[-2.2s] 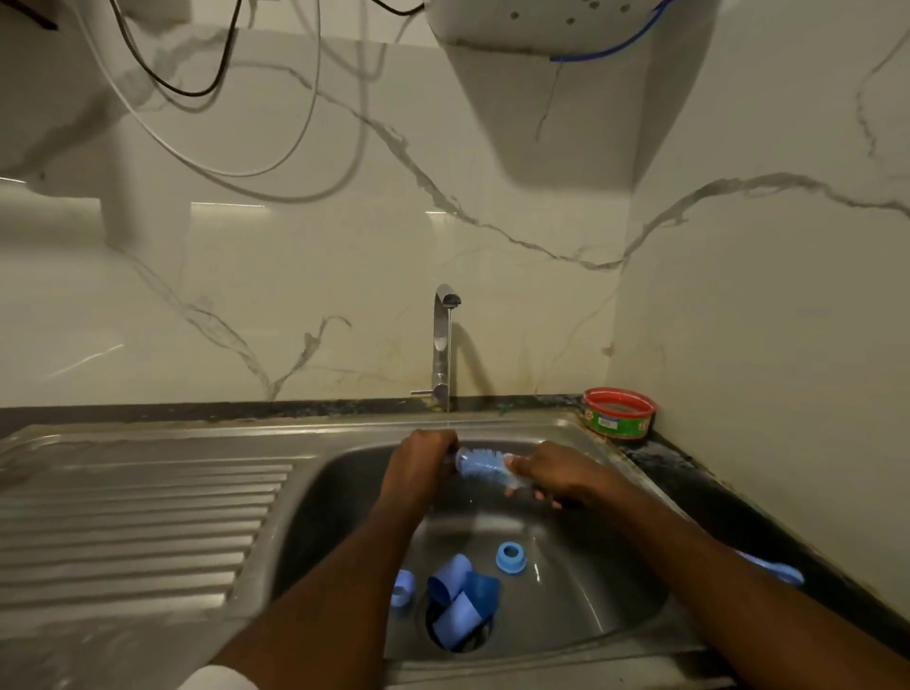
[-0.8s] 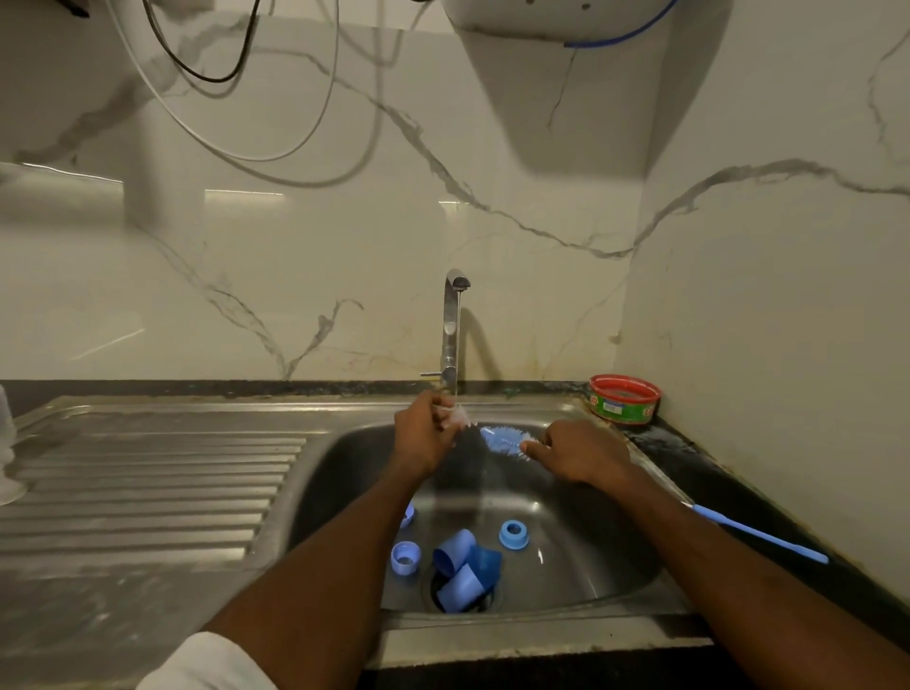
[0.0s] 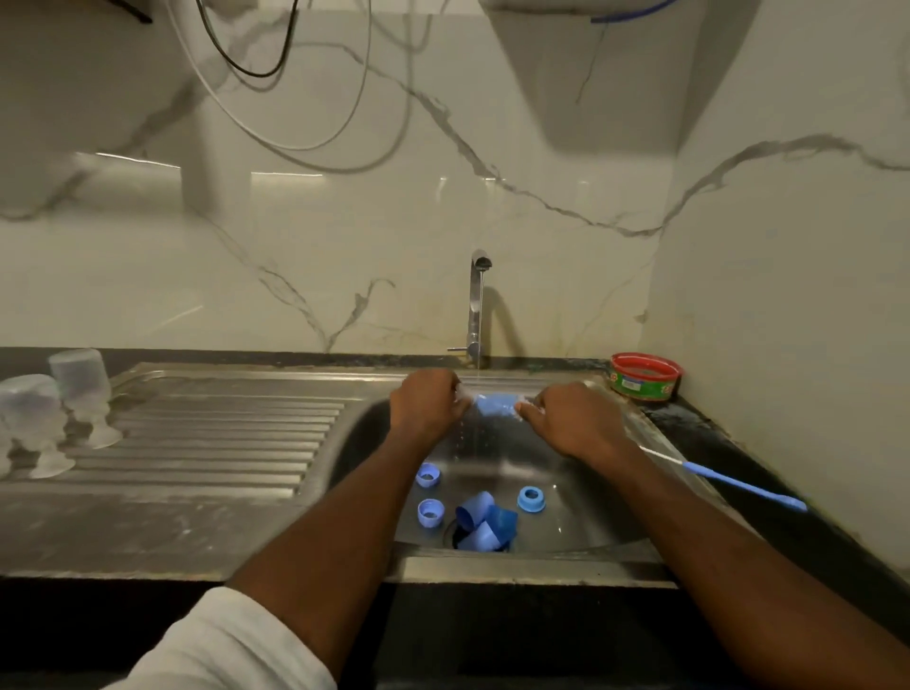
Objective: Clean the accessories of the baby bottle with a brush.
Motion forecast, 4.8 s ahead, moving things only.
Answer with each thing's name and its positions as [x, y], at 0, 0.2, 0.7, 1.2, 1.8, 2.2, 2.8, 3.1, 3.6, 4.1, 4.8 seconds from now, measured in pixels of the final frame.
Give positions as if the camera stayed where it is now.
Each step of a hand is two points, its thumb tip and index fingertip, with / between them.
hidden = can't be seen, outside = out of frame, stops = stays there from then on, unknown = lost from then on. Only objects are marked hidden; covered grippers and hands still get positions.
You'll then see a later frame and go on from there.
blue long-handled bottle brush: [500, 407] [504, 402] [436, 396] [198, 398] [195, 403] [284, 352] [512, 442] [516, 428] [506, 426] [519, 430] [506, 379]
clear silicone bottle nipple: [461, 397] [449, 405] [385, 408] hidden hidden hidden [143, 408] stops
periwinkle bottle collar ring: [431, 512] [431, 512] [431, 512] [431, 512] [431, 512] [431, 512] [431, 512] [431, 512] [431, 512] [452, 468] [482, 406]
left hand: [468, 402]/[454, 401] [454, 405]/[437, 410] [385, 404]/[370, 395] [139, 383]/[140, 369] [139, 392]/[144, 381] [225, 373]/[224, 369] [463, 480]/[472, 466] [483, 518]/[505, 490] [490, 495]/[500, 480] [442, 499]/[443, 485] [481, 416]/[486, 412]
right hand: [517, 407]/[540, 416] [520, 404]/[544, 418] [445, 398]/[458, 387] [213, 405]/[212, 386] [217, 410]/[214, 387] [299, 360]/[300, 342] [523, 444]/[521, 433] [528, 434]/[530, 420] [520, 428]/[524, 423] [525, 431]/[532, 420] [518, 393]/[520, 369]

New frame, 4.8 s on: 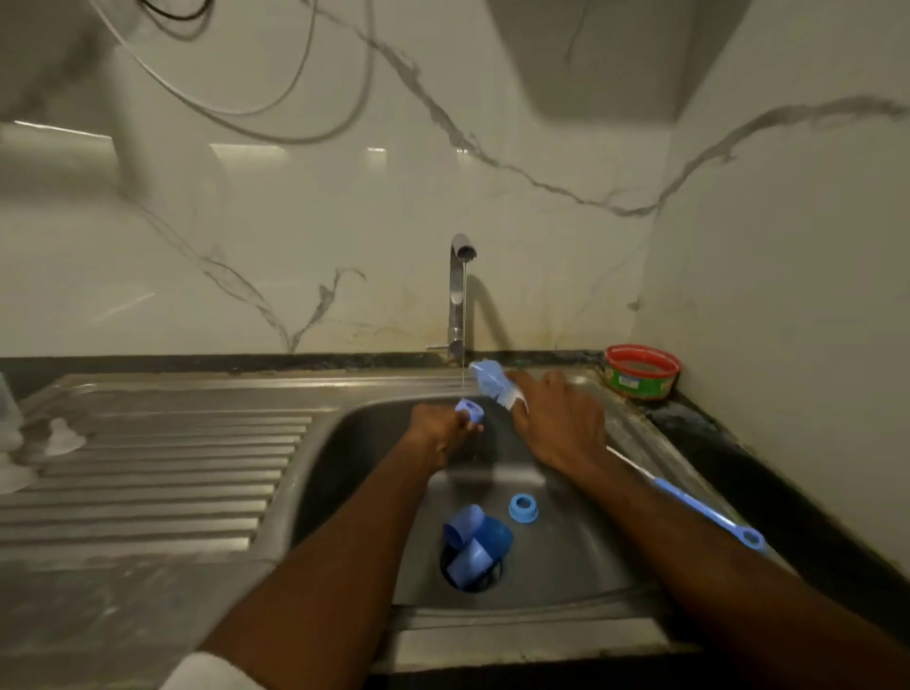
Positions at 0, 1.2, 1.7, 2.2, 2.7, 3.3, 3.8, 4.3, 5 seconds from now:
blue long-handled bottle brush: [496, 384] [476, 368] [490, 374] [480, 384] [491, 372] [477, 369] [482, 363] [507, 358] [492, 382]
periwinkle bottle collar ring: [469, 413] [487, 396] [481, 388] [461, 381] [466, 385] hidden hidden [493, 366] [469, 377]
left hand: [468, 422]/[474, 419] [490, 395]/[491, 387] [482, 390]/[483, 386] [462, 383]/[459, 381] [467, 383]/[462, 378] [480, 393]/[444, 371] [495, 391]/[460, 371] [484, 375]/[475, 361] [473, 387]/[445, 366]
right hand: [510, 400]/[511, 372] [487, 393]/[499, 367] [503, 395]/[518, 375] [506, 393]/[502, 386] [508, 393]/[517, 372] [495, 400]/[499, 375] [499, 393]/[498, 368] [507, 370]/[515, 369] [510, 406]/[515, 379]

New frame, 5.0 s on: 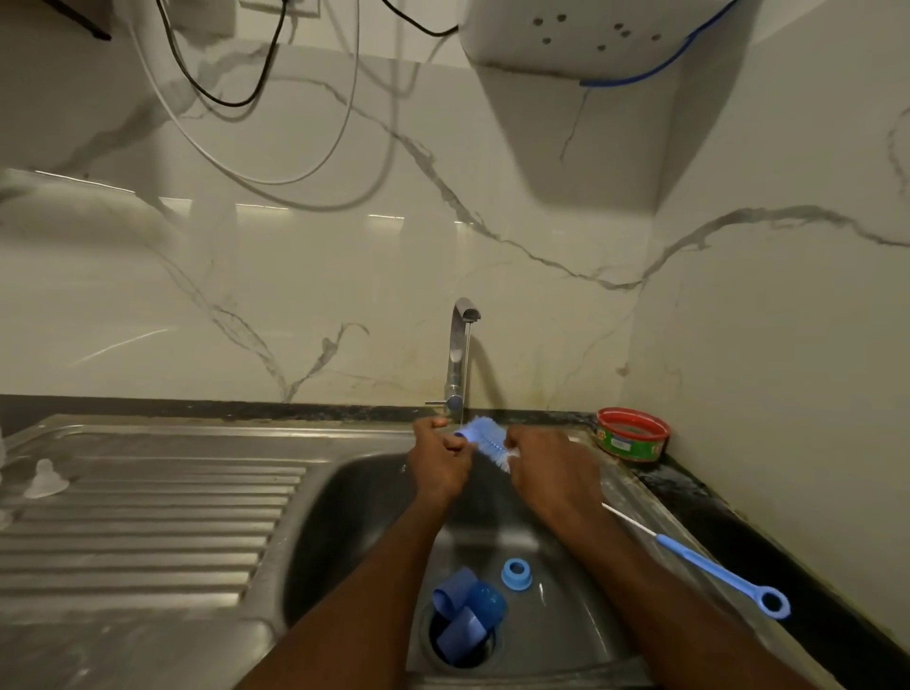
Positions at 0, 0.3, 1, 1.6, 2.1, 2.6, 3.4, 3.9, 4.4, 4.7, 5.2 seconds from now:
blue long-handled bottle brush: [491, 440] [502, 430] [502, 429] [500, 418] [505, 416] [488, 413] [505, 447] [489, 450] [486, 446] [484, 456] [499, 453]
periwinkle bottle collar ring: [468, 434] [474, 440] [502, 446] [489, 433] [481, 413] [468, 428] [463, 448] [459, 442] [458, 445] [460, 447] [472, 451]
left hand: [472, 444]/[444, 422] [482, 445]/[459, 423] [506, 461]/[491, 427] [488, 434]/[464, 420] [479, 421]/[472, 410] [480, 432]/[452, 424] [487, 457]/[477, 446] [449, 426]/[457, 444] [452, 421]/[458, 446] [460, 430]/[466, 446] [467, 431]/[476, 450]
right hand: [509, 464]/[513, 437] [513, 454]/[520, 430] [516, 446]/[517, 431] [519, 435]/[520, 419] [526, 434]/[527, 422] [508, 448]/[509, 408] [514, 472]/[523, 439] [496, 473]/[510, 441] [502, 446]/[508, 446] [498, 449]/[513, 455] [517, 444]/[531, 449]

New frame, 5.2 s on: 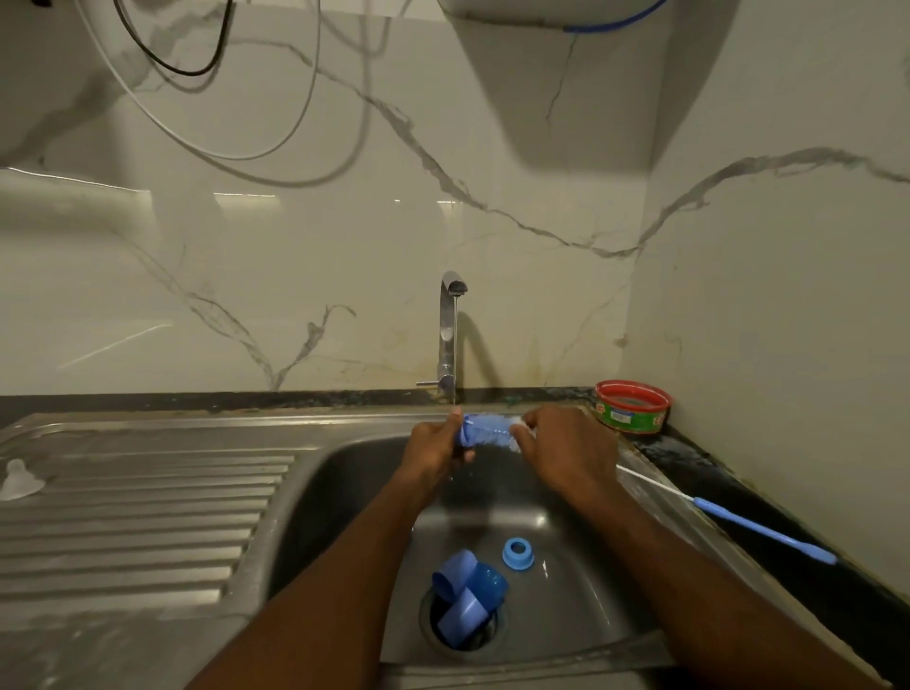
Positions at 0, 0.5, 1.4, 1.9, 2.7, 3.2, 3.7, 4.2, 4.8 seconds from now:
blue long-handled bottle brush: [493, 431] [495, 426] [474, 458] [476, 442] [492, 423] [480, 432] [471, 428] [514, 460] [473, 420]
periwinkle bottle collar ring: [466, 431] [467, 426] [449, 458] [441, 438] [457, 421] [451, 421] [444, 420] [445, 428] [417, 417]
left hand: [459, 410]/[471, 430] [455, 404]/[470, 423] [455, 400]/[467, 402] [399, 409]/[410, 428] [444, 400]/[469, 417] [436, 393]/[452, 420] [429, 398]/[453, 423] [460, 435]/[452, 424] [427, 433]/[417, 419]
right hand: [511, 421]/[526, 426] [507, 436]/[520, 427] [482, 460]/[497, 452] [491, 445]/[501, 438] [506, 428]/[520, 430] [491, 438]/[512, 440] [486, 431]/[508, 436] [536, 460]/[553, 457] [492, 428]/[510, 433]

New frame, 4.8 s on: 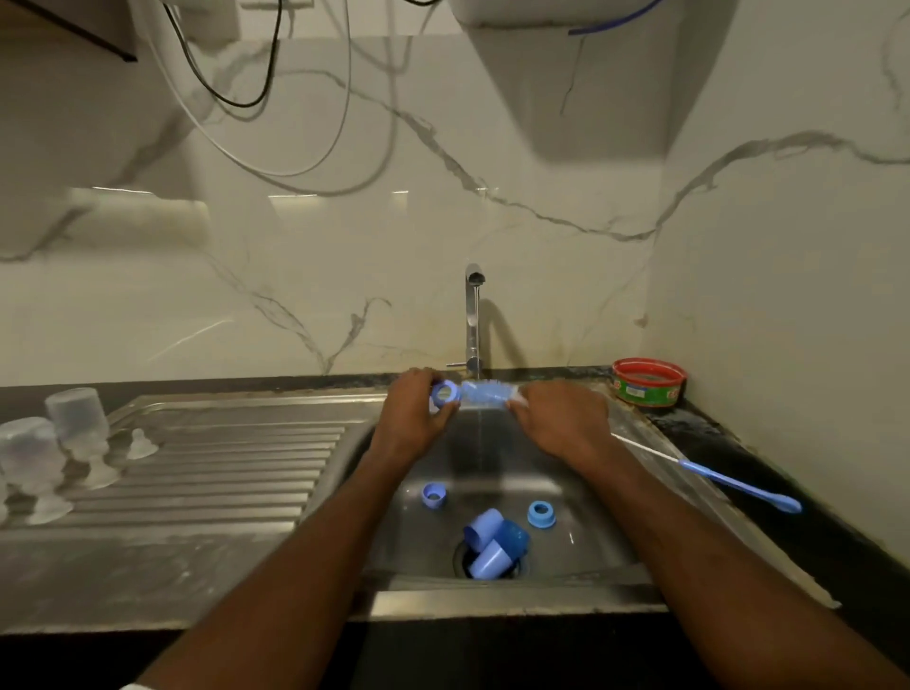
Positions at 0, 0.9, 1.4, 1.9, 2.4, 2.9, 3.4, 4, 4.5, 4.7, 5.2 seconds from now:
blue long-handled bottle brush: [492, 394] [183, 431] [153, 453] [372, 414] [490, 447] [481, 446] [503, 392] [502, 370] [498, 376] [498, 381] [490, 385]
periwinkle bottle collar ring: [445, 394] [160, 462] [142, 491] [128, 497] stops
periwinkle bottle collar ring: [434, 495] [434, 495] [434, 495] [434, 495] [435, 494] [438, 502] [476, 408] [477, 386] [508, 406] [488, 393] [482, 397]
left hand: [453, 406]/[444, 394] [157, 462]/[142, 458] [135, 493]/[117, 485] [339, 434]/[331, 425] [432, 491]/[425, 473] [442, 488]/[434, 481] [479, 408]/[479, 415] [473, 386]/[482, 389] [498, 399]/[507, 402] [481, 393]/[490, 395] [481, 394]/[490, 395]
right hand: [507, 400]/[525, 405] [197, 438]/[230, 439] [172, 459]/[202, 466] [383, 418]/[405, 423] [504, 448]/[518, 452] [495, 447]/[517, 455] [517, 401]/[535, 406] [513, 397]/[527, 369] [507, 395]/[520, 374] [512, 399]/[518, 377] [504, 404]/[513, 382]

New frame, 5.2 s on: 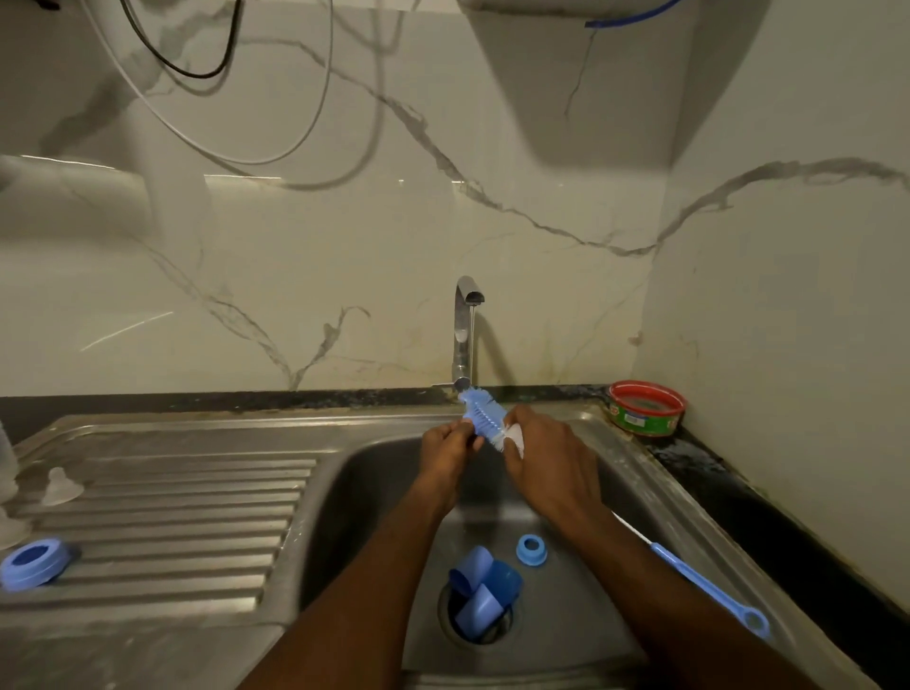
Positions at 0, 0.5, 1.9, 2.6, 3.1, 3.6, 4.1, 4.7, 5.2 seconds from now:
blue long-handled bottle brush: [486, 417] [493, 412] [500, 411] [495, 414] [502, 414] [497, 416] [516, 401] [511, 419] [487, 420]
periwinkle bottle collar ring: [472, 423] [476, 419] [506, 436] [466, 413] [468, 420] [481, 421] [473, 419] [467, 421] [475, 452]
left hand: [474, 423]/[483, 424] [475, 422]/[484, 420] [501, 434]/[504, 436] [466, 411]/[477, 413] [458, 411]/[474, 420] [472, 411]/[479, 417] [472, 415]/[482, 424] [472, 426]/[485, 433] [469, 413]/[495, 442]
right hand: [502, 439]/[511, 414] [507, 432]/[516, 408] [517, 439]/[524, 413] [510, 441]/[518, 416] [517, 431]/[529, 411] [509, 433]/[521, 409] [533, 434]/[542, 403] [535, 437]/[547, 424] [510, 431]/[503, 392]

